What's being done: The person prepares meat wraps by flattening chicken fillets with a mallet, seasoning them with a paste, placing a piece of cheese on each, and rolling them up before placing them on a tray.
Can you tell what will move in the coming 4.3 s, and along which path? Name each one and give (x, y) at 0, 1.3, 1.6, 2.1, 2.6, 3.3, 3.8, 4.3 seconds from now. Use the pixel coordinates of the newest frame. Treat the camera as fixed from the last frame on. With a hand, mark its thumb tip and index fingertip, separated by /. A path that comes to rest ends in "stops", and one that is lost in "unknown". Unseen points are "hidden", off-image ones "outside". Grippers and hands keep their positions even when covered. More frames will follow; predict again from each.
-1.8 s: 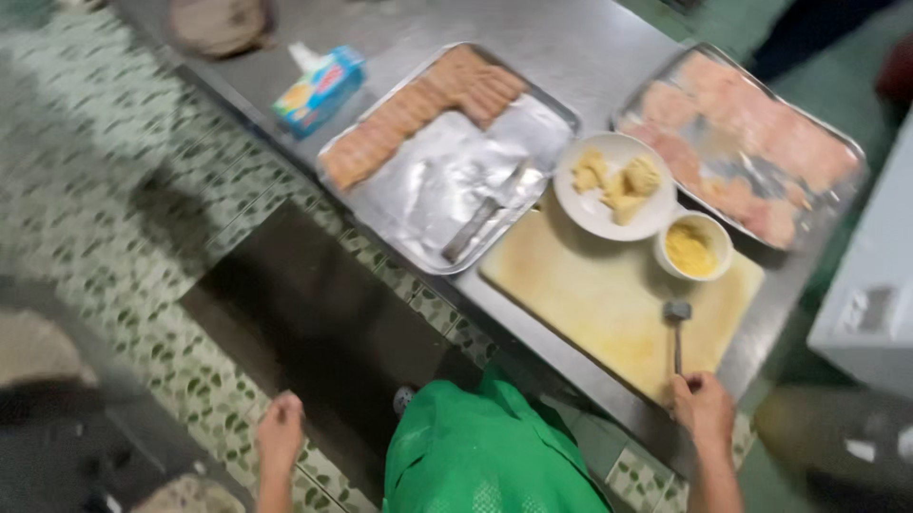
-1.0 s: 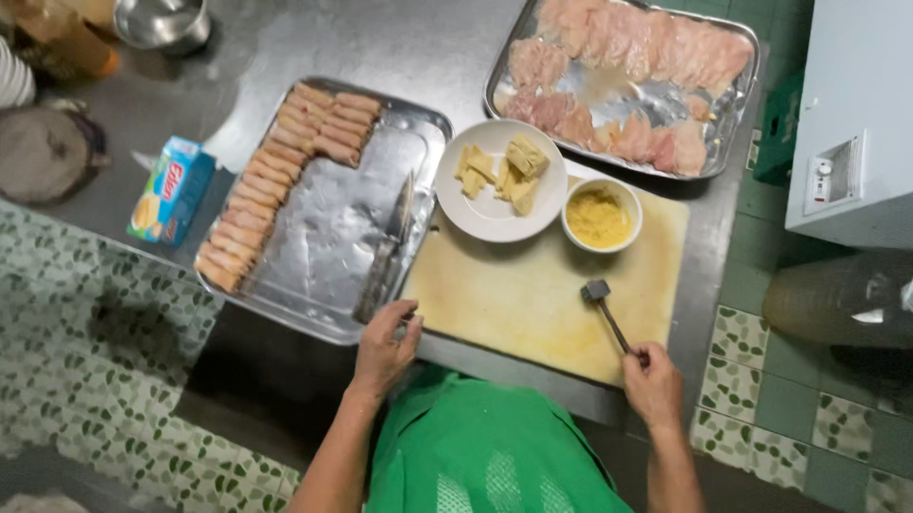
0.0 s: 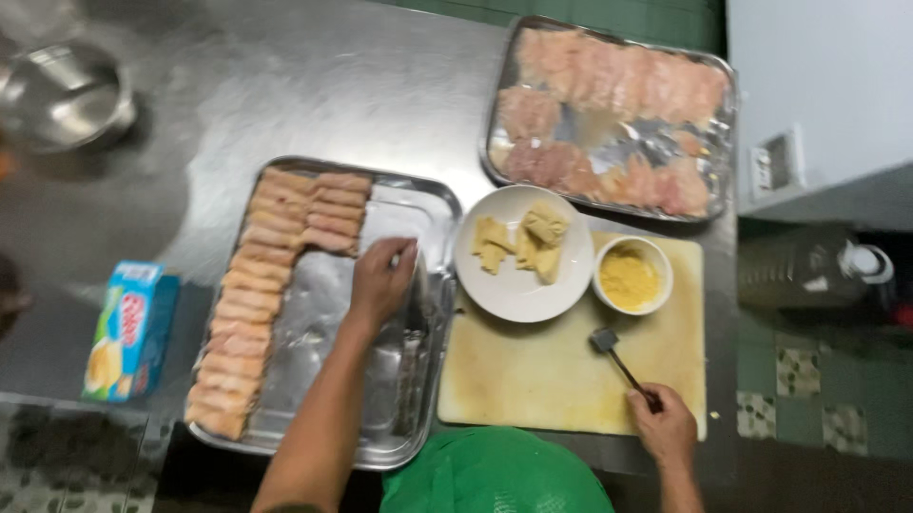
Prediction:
metal meat mallet: (621, 363) (604, 408) (611, 384) (615, 372) (665, 435) (602, 406) (576, 408) (604, 410)
pale chicken fillet: (586, 68) (580, 84) (587, 79) (589, 315) (574, 390) stops
left hand: (414, 248)/(412, 238) (596, 63)/(588, 56) (601, 74)/(605, 58) (595, 299)/(584, 291) (543, 392)/(541, 375) (551, 436)/(550, 419) (531, 414)/(528, 384) (533, 393)/(525, 371)
right hand: (634, 395)/(643, 390) (620, 421)/(627, 425) (631, 413)/(635, 417) (637, 406)/(637, 395) (678, 480)/(680, 452) (616, 448)/(610, 425) (597, 447)/(590, 434) (612, 453)/(611, 429)

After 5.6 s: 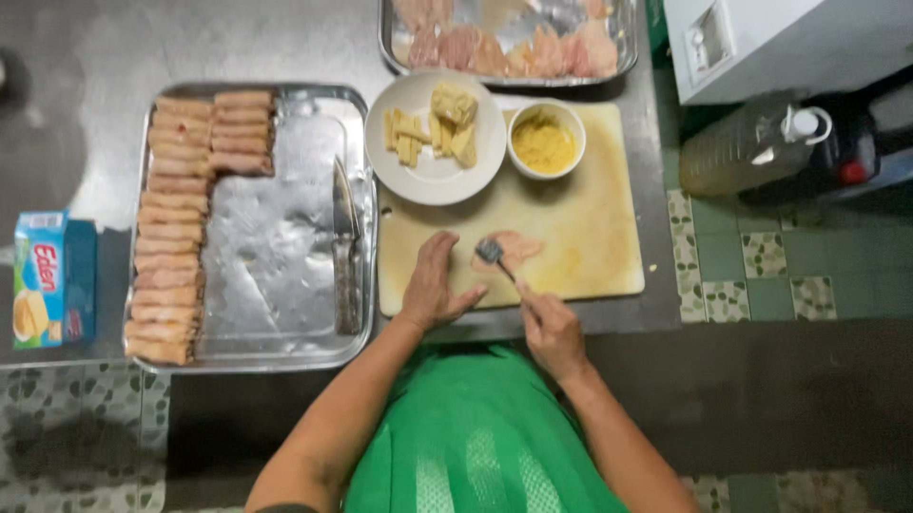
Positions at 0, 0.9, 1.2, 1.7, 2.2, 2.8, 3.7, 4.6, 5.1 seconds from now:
metal meat mallet: (504, 268) (552, 269) (519, 249) (543, 230) (539, 237) (532, 248) (569, 266) (542, 247) (511, 238)
small chicken scrap: hidden hidden hidden (520, 66) (520, 66) (528, 81) (494, 159) hidden hidden
left hand: (482, 289)/(451, 235) (524, 326)/(506, 269) (524, 325)/(503, 274) (519, 310)/(506, 275) (463, 80)/(463, 70) (543, 78)/(533, 78) (501, 127)/(495, 153) (475, 243)/(453, 224) (457, 235)/(447, 226)
right hand: (525, 302)/(519, 281) (571, 299)/(567, 280) (547, 279)/(536, 263) (567, 257)/(560, 239) (558, 258)/(554, 236) (545, 258)/(545, 237) (584, 288)/(587, 273) (570, 276)/(561, 253) (547, 262)/(534, 243)

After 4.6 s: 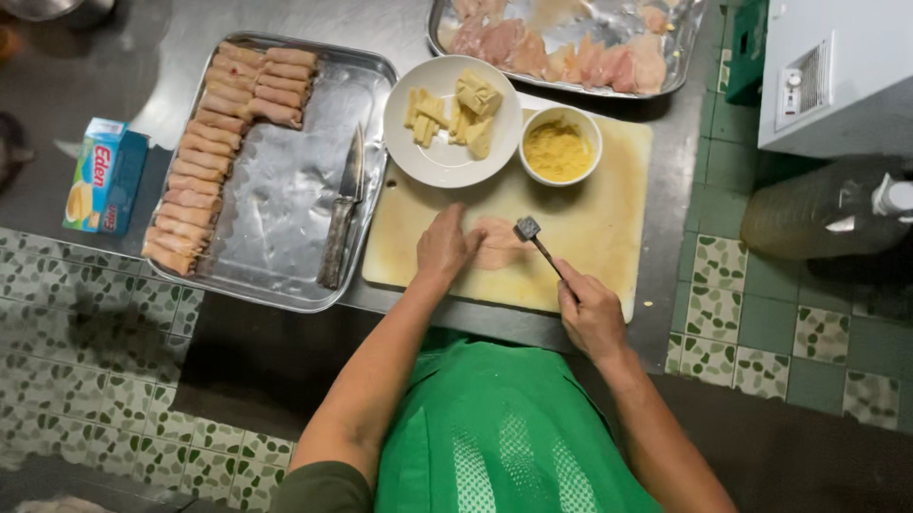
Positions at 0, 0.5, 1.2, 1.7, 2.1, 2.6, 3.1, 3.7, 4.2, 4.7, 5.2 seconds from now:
metal meat mallet: (544, 251) (515, 237) (523, 243) (540, 257) (542, 257) (528, 260) (582, 231) (579, 211) stops
left hand: (480, 233)/(464, 211) (462, 222)/(455, 211) (493, 263)/(473, 225) (523, 295)/(496, 235) (505, 295)/(492, 232) (491, 290)/(478, 221) (482, 256)/(470, 218) (466, 234)/(456, 217) (461, 230)/(453, 214) (453, 232)/(445, 216) (457, 242)/(439, 209)
right hand: (559, 284)/(556, 260) (540, 266)/(531, 245) (544, 279)/(535, 259) (557, 282)/(554, 265) (550, 289)/(550, 270) (538, 296)/(540, 278) (597, 258)/(601, 243) (565, 156)/(570, 154) (540, 199)/(540, 196) (513, 231)/(516, 224) (479, 251)/(479, 244)

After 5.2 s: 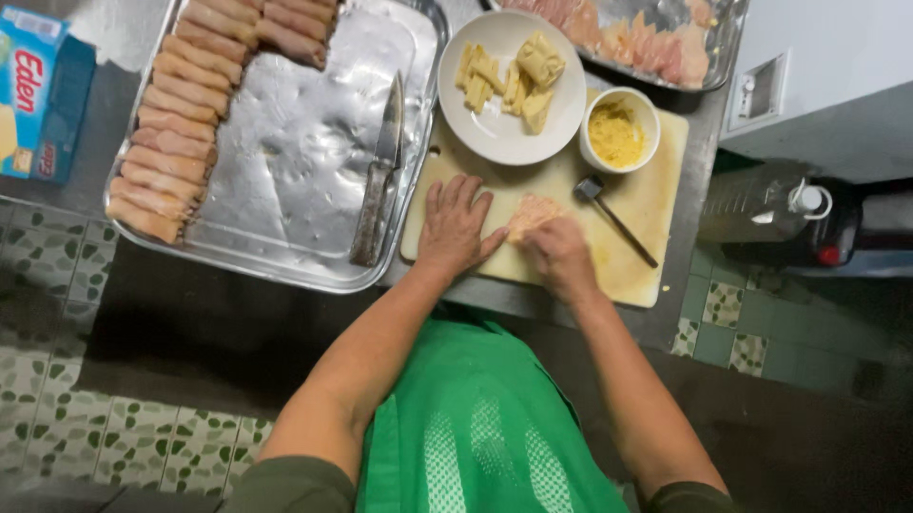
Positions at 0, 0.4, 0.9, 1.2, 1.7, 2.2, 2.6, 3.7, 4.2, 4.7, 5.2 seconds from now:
pale chicken fillet: (534, 219) (534, 219) (534, 219) (534, 219) (534, 219) (534, 219) (534, 219) (552, 234) (559, 241) (553, 247) (547, 253)
cheese stick: hidden hidden hidden hidden (496, 78) (567, 202) (559, 237) (569, 246) (563, 250) stops
left hand: (504, 231)/(487, 194) (508, 232)/(490, 192) (515, 233)/(498, 193) (520, 235)/(503, 196) (516, 228)/(499, 198) (511, 224)/(502, 199) (525, 240)/(515, 234) (571, 259)/(571, 249) (564, 258)/(563, 241) (581, 238)/(574, 235) (568, 242)/(578, 235)
right hand: (527, 243)/(528, 237) (558, 236)/(560, 231) (559, 226)/(569, 204) (543, 240)/(546, 215) (504, 80)/(499, 74) (585, 210)/(583, 192) (577, 248)/(578, 237) (583, 234)/(572, 225) (623, 269)/(620, 258) (585, 253)/(594, 235) (587, 247)/(588, 246)

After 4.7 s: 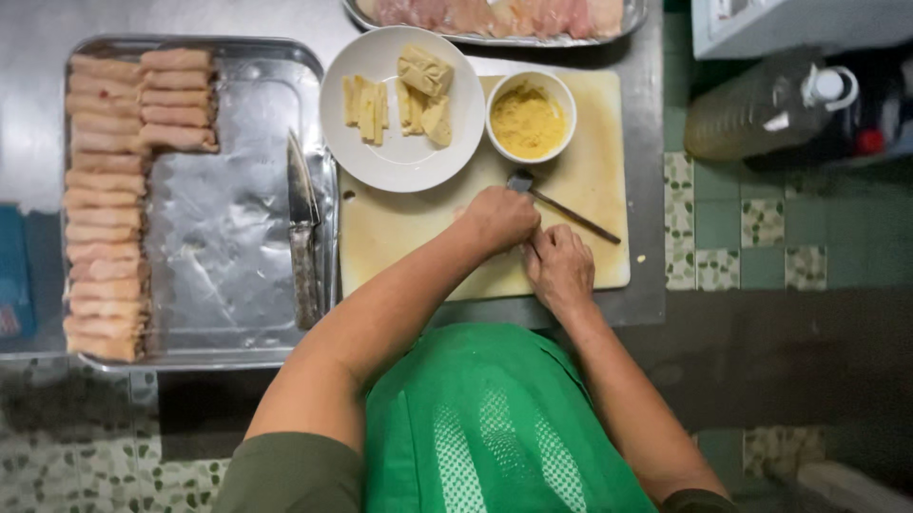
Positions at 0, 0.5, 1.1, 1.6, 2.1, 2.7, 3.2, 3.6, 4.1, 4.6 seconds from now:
metal meat mallet: (561, 207) (561, 207) (550, 194) (536, 241) (494, 243) (494, 258) (561, 183) (585, 182) stops
pale chicken fillet: (499, 245) (495, 252) (506, 235) (492, 235) (492, 235) (492, 235) (500, 233) (495, 227) stops
left hand: (523, 230)/(516, 227) (506, 241)/(515, 229) (492, 249)/(500, 239) (491, 289)/(489, 261) (510, 291)/(497, 266) (492, 317)/(485, 304) (510, 271)/(502, 274) (495, 253)/(487, 248) (492, 243)/(484, 237) (484, 241)/(478, 234)
right hand: (525, 247)/(531, 226) (525, 241)/(528, 240) (568, 224)/(568, 203) (569, 266)/(559, 250) (540, 257)/(527, 246) (553, 273)/(535, 264) (609, 208)/(597, 196) (517, 261)/(515, 247) (514, 237)/(515, 228) (511, 241)/(510, 230)

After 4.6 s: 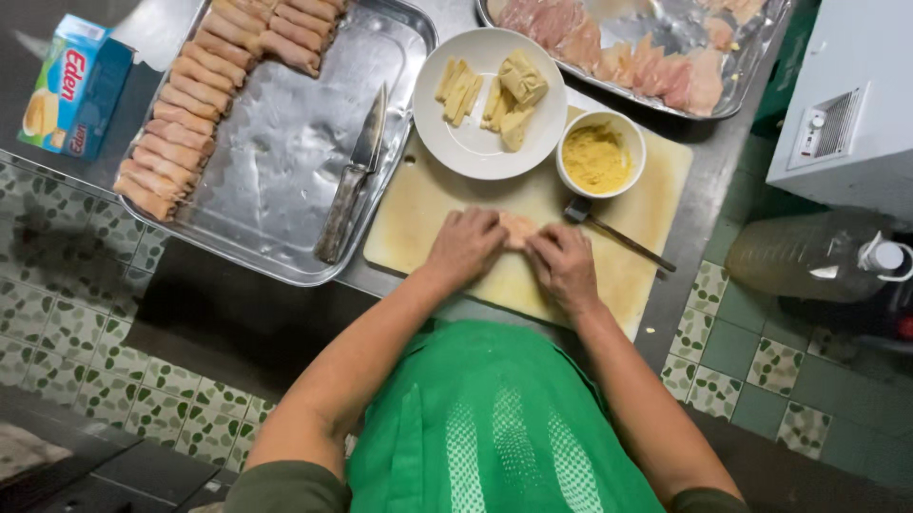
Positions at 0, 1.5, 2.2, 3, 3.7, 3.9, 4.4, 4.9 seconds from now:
metal meat mallet: (616, 235) (616, 235) (616, 235) (616, 235) (554, 227) (545, 237) (523, 279) (529, 262)
pale chicken fillet: (516, 231) (511, 230) (233, 64) (269, 36) stops
left hand: (501, 244)/(498, 235) (498, 241)/(504, 222) (224, 66)/(214, 50) (222, 97)/(203, 79) (471, 44)/(465, 27) outside outside outside
right hand: (525, 251)/(527, 241) (518, 242)/(517, 225) (240, 74)/(237, 59) (528, 192)/(536, 178) (571, 254)/(575, 240) (560, 257)/(570, 244) (553, 276)/(562, 268) unknown

